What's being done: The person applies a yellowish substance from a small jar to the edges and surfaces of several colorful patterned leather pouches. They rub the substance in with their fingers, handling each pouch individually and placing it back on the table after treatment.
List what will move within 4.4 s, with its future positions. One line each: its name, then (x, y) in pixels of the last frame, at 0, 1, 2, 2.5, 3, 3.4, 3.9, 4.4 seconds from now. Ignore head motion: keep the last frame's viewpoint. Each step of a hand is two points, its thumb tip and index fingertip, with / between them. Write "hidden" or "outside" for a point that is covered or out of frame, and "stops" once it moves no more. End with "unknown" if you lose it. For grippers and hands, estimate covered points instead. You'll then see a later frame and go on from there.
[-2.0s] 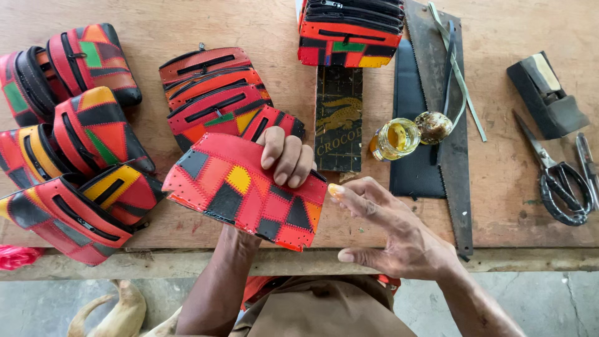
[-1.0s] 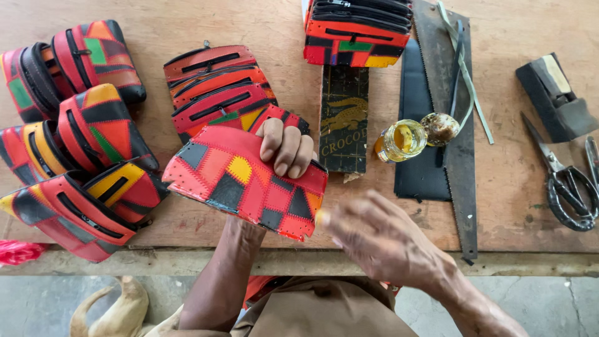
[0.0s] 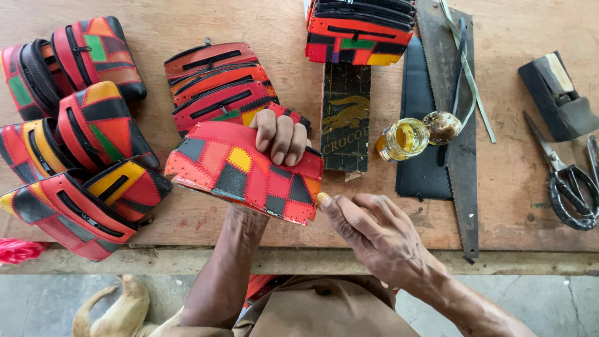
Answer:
red patchwork leather zip pouch: (245, 173) (228, 165) (365, 47) (357, 50) stops
red patchwork leather zip pouch: (288, 118) (288, 118) (288, 118) (288, 118) (288, 118) (292, 150) (305, 140) (307, 138)
left hand: (261, 127)/(260, 147) (228, 112)/(244, 135) (367, 23)/(375, 9) (343, 9)/outside (305, 117)/(296, 79) (311, 132)/(301, 111) (294, 114)/(280, 95) (305, 138)/(305, 108)
right hand: (344, 228)/(324, 202) (345, 252)/(311, 230) (356, 222)/(347, 194) (357, 221)/(350, 195) (352, 218)/(348, 195) (353, 215)/(350, 194) (408, 183)/(420, 147) (412, 167)/(418, 135)

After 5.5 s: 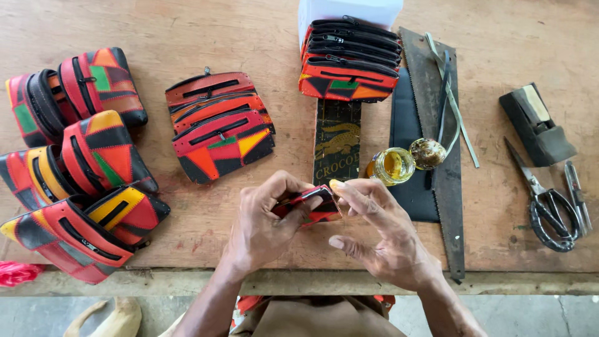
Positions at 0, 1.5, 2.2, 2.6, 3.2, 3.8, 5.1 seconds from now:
red patchwork leather zip pouch: (311, 205) (312, 189) (306, 203) (313, 220) (315, 229) (316, 194) (321, 216)
left hand: (313, 200)/(307, 191) (313, 201)/(304, 193) (316, 205)/(307, 192) (320, 211)/(314, 196) (320, 204)/(318, 198) (313, 204)/(311, 191) (313, 203)/(298, 168)
right hand: (331, 246)/(334, 185) (316, 273)/(322, 192) (346, 262)/(351, 197) (334, 254)/(334, 194) (336, 236)/(334, 199) (325, 283)/(332, 182) (345, 224)/(396, 156)

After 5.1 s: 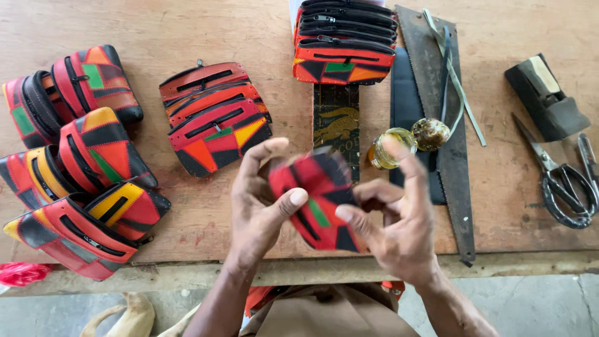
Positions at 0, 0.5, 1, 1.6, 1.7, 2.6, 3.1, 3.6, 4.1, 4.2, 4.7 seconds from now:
red patchwork leather zip pouch: (316, 203) (306, 197) (296, 203) (293, 183) (289, 175) (314, 193) (312, 189) (312, 184) stops
left hand: (308, 190)/(293, 156) (291, 205)/(298, 165) (286, 209)/(285, 167) (291, 206)/(307, 161) (305, 192)/(307, 168) (315, 202)/(323, 160) (316, 193)/(320, 154) (313, 188)/(316, 148) (308, 185)/(311, 146) (312, 184)/(309, 147) (309, 189)/(310, 148)
right hand: (342, 210)/(393, 138) (411, 197)/(415, 154) (395, 183)/(397, 149) (495, 139)/(551, 103) (473, 178)/(544, 130) (338, 253)/(350, 164) (331, 241)/(323, 195) (336, 217)/(323, 187) (343, 213)/(319, 191) (342, 216)/(323, 193) (336, 220)/(312, 204)

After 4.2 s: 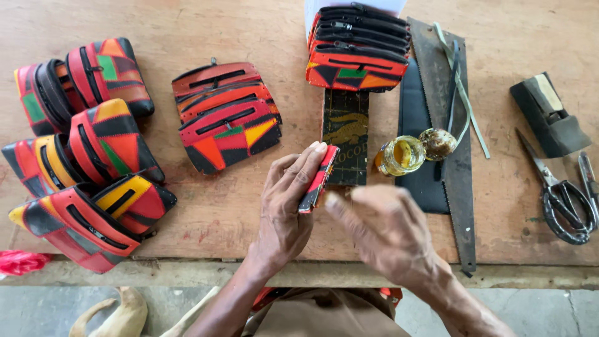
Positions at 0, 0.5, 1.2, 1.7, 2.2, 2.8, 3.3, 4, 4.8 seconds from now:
red patchwork leather zip pouch: (317, 180) (319, 180) (319, 186) (317, 187) (318, 184) (326, 186) (313, 180) (308, 177) (304, 173)
left hand: (321, 183)/(321, 145) (317, 188)/(322, 147) (327, 193)/(328, 152) (321, 192)/(328, 156) (321, 188)/(329, 153) (331, 193)/(338, 152) (322, 195)/(339, 162) (318, 194)/(341, 163) (320, 192)/(340, 156)
right hand: (349, 215)/(334, 192) (342, 220)/(321, 202) (363, 211)/(359, 182) (395, 185)/(400, 155) (463, 174)/(513, 130) (344, 256)/(336, 203) (365, 214)/(370, 170) (368, 226)/(370, 180) (361, 221)/(355, 183)

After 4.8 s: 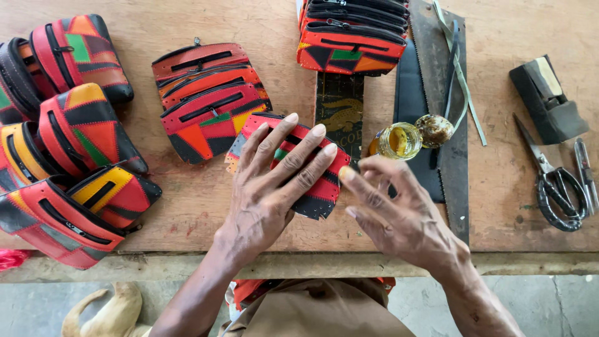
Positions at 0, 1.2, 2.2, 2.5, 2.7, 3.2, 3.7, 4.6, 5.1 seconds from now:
red patchwork leather zip pouch: (292, 165) (298, 162) (285, 217) (287, 222) (286, 221) (282, 219) (279, 214) (292, 202) (326, 223)
left hand: (309, 184)/(330, 147) (284, 174)/(286, 137) (320, 217)/(324, 199) (322, 223)/(322, 205) (322, 223)/(322, 204) (320, 220)/(324, 202) (315, 212)/(320, 196) (314, 190)/(317, 176) (307, 219)/(330, 212)
right hand: (352, 215)/(347, 176) (395, 191)/(410, 153) (369, 252)/(365, 189) (357, 252)/(342, 185) (362, 249)/(347, 194) (364, 242)/(345, 207) (367, 228)/(349, 219) (381, 237)/(435, 152) (363, 211)/(396, 136)

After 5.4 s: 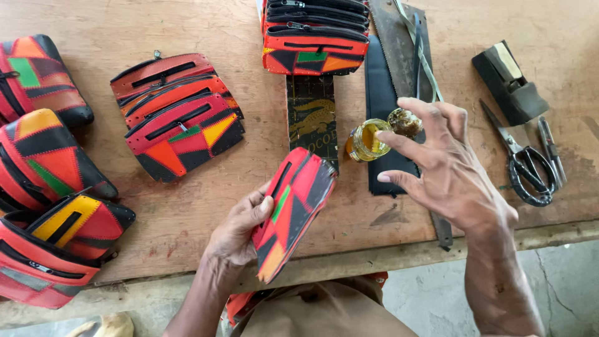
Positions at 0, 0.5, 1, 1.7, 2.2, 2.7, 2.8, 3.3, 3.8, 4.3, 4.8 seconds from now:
red patchwork leather zip pouch: (291, 210) (278, 210) (285, 210) (285, 213) (282, 205) (276, 195) (274, 195) (268, 186) (266, 184) (277, 197) (266, 177)
left hand: (268, 203)/(292, 180) (274, 206)/(281, 182) (283, 207)/(291, 180) (283, 208)/(294, 180) (280, 200)/(287, 171) (276, 196)/(277, 160) (275, 197)/(274, 156) (272, 192)/(269, 152) (272, 189)/(269, 149) (279, 202)/(281, 160) (261, 190)/(265, 156)
right hand: (386, 183)/(388, 143) (386, 176)/(385, 135) (386, 226)/(409, 168) (323, 256)/(310, 192) (317, 236)/(303, 192) (323, 216)/(320, 172) (324, 217)/(296, 195) (319, 220)/(302, 203) (318, 241)/(295, 239) (314, 202)/(303, 152) (373, 186)/(375, 147)

